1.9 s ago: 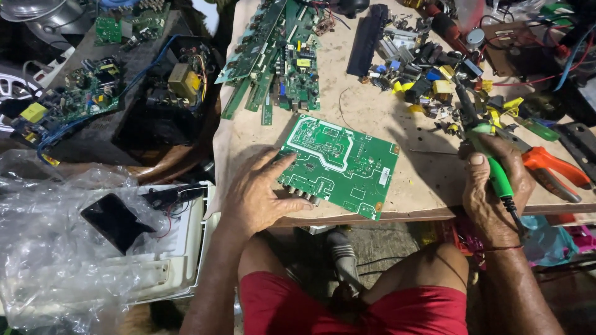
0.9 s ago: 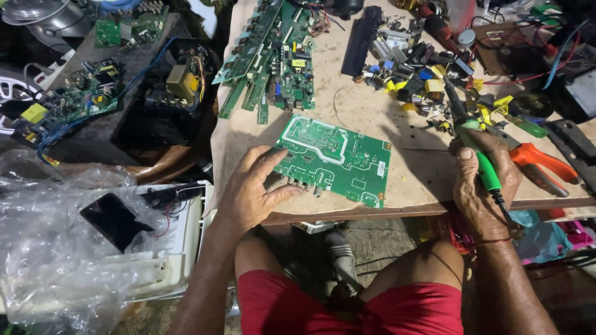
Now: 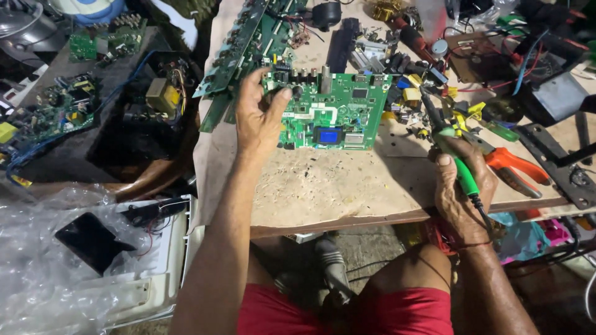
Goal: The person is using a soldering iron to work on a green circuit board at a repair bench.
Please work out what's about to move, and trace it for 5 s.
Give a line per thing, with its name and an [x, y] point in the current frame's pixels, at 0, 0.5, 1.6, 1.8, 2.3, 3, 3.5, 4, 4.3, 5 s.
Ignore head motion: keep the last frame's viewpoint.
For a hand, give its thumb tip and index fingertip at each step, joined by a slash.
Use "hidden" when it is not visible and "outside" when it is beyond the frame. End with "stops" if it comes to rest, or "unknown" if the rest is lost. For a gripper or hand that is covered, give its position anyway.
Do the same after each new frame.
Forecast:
green circuit board with white markings: [326, 110] [323, 111] [330, 137] [334, 140] [334, 143] [332, 180] [319, 181] [321, 176] [327, 177] [340, 172]
green-handled soldering iron: [451, 153] [449, 149] [450, 149] [449, 150] [447, 152] [409, 207] [383, 207] [382, 215] [385, 217] [370, 267]
left hand: [289, 92]/[269, 69] [269, 95]/[263, 80] [285, 143]/[275, 108] [288, 152]/[262, 114] [290, 161]/[262, 123] [276, 203]/[269, 179] [272, 202]/[261, 175] [251, 182]/[256, 165] [273, 173]/[284, 167] [285, 175]/[296, 185]
right hand: [445, 155]/[444, 139] [442, 156]/[445, 139] [444, 157]/[443, 139] [443, 156]/[445, 139] [441, 157]/[443, 142] [389, 233]/[404, 210] [382, 231]/[379, 212] [384, 254]/[379, 221] [387, 240]/[381, 221] [372, 308]/[374, 283]

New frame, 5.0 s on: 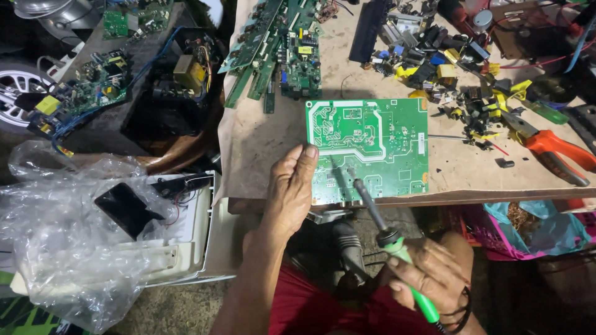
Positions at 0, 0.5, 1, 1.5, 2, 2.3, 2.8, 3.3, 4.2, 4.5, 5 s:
green circuit board with white markings: [367, 150] [365, 152] [363, 153] [357, 153] [358, 159] [359, 157] [359, 157] [359, 157] [359, 157] [359, 157] [379, 157]
green-handled soldering iron: [393, 247] [375, 255] [368, 254] [383, 254] [427, 255] [442, 259] [444, 258] [445, 254] [460, 214] [431, 159] [454, 168]
left hand: [312, 149]/[322, 162] [308, 152]/[311, 175] [303, 153]/[308, 175] [303, 142]/[302, 166] [311, 135]/[295, 156] [326, 98]/[336, 116] [328, 98]/[336, 98] [342, 103]/[353, 103] [277, 147]/[288, 141] [300, 161]/[309, 157] [329, 172]/[335, 168]
right hand: [393, 287]/[397, 263] [375, 281]/[369, 266] [367, 276]/[365, 265] [381, 284]/[378, 268] [428, 284]/[424, 267] [444, 293]/[440, 275] [448, 289]/[442, 270] [449, 287]/[444, 268] [448, 244]/[452, 226] [420, 177]/[426, 155] [439, 186]/[446, 165]

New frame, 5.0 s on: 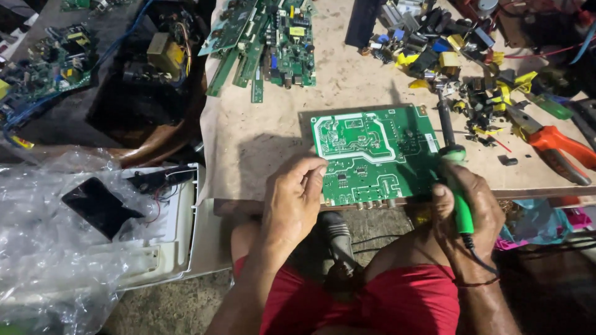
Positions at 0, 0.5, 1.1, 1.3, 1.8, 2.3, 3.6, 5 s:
green-handled soldering iron: [455, 167] [449, 175] [442, 172] [457, 183] [419, 254] [403, 249] [424, 206] [424, 203]
left hand: [321, 171]/[328, 166] [320, 179]/[326, 174] [318, 175]/[323, 172] [317, 172]/[323, 167] [313, 168]/[313, 166] [311, 174]/[311, 175] [306, 171]/[309, 181] [313, 172]/[314, 176]
right hand: [440, 187]/[447, 164] [422, 195]/[443, 184] [421, 193]/[436, 174] [429, 208]/[444, 189] [425, 277]/[431, 254] [410, 267]/[417, 252] [443, 207]/[431, 199] [436, 201]/[426, 195]

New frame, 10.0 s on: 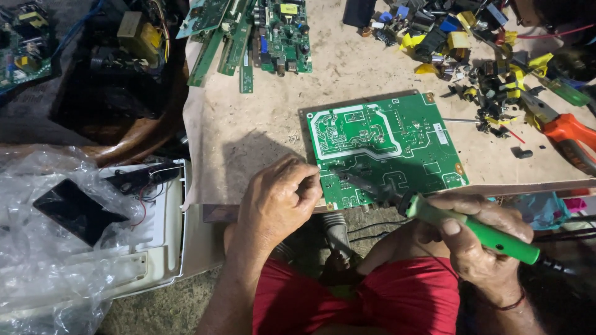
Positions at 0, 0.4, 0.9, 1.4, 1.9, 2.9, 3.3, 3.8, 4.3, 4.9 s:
green circuit board with white markings: [384, 149] [384, 149] [384, 149] [384, 149] [384, 149] [384, 149] [389, 151] [393, 152] [399, 155] [394, 160]
green-handled soldering iron: [430, 212] [428, 212] [435, 213] [434, 212] [433, 215] [428, 219] [434, 220] [446, 227] [440, 237] [453, 245]
thin solder wire: [323, 170] [324, 169] [297, 142] [296, 141] [304, 139] [283, 139] [283, 139] [283, 139] [283, 139] hidden
left hand: [308, 175]/[311, 182] [307, 175]/[311, 184] [293, 153]/[293, 145] [284, 160]/[293, 149] [289, 153]/[298, 145] [325, 199]/[311, 178] [329, 200]/[320, 181] [333, 196]/[332, 174] [338, 200]/[335, 177] [326, 156]/[298, 149]
right hand: [448, 214]/[436, 204] [443, 214]/[432, 204] [454, 213]/[442, 202] [450, 214]/[439, 203] [449, 218]/[439, 205] [442, 225]/[436, 213] [450, 228]/[443, 213] [462, 232]/[453, 225] [461, 250]/[452, 233] [472, 260]/[459, 240]

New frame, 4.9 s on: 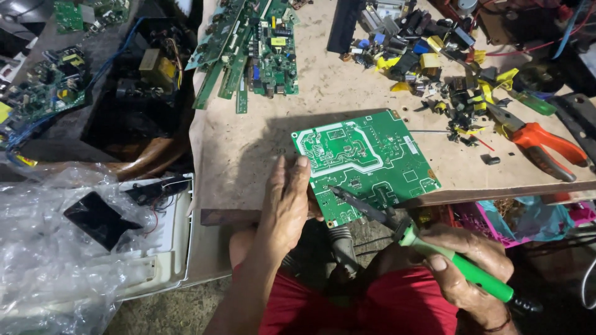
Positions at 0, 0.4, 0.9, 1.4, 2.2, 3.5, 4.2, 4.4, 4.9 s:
green circuit board with white markings: [364, 166] [370, 185] [349, 144] [350, 143] [347, 142] stops
green-handled soldering iron: [418, 241] [419, 258] [435, 174] [399, 163] [411, 265] [374, 265] [382, 265] [386, 265] [388, 263]
left hand: [302, 163]/[286, 160] [304, 147]/[307, 176] [289, 144]/[302, 154] [293, 136]/[303, 140] [298, 141]/[300, 166] stops
right hand: [434, 254]/[424, 237] [436, 271]/[425, 251] [421, 205]/[437, 177] [361, 194]/[388, 161] [411, 295]/[409, 274] [376, 293]/[378, 270] [395, 284]/[392, 267] [400, 285]/[400, 265] [403, 284]/[401, 263]

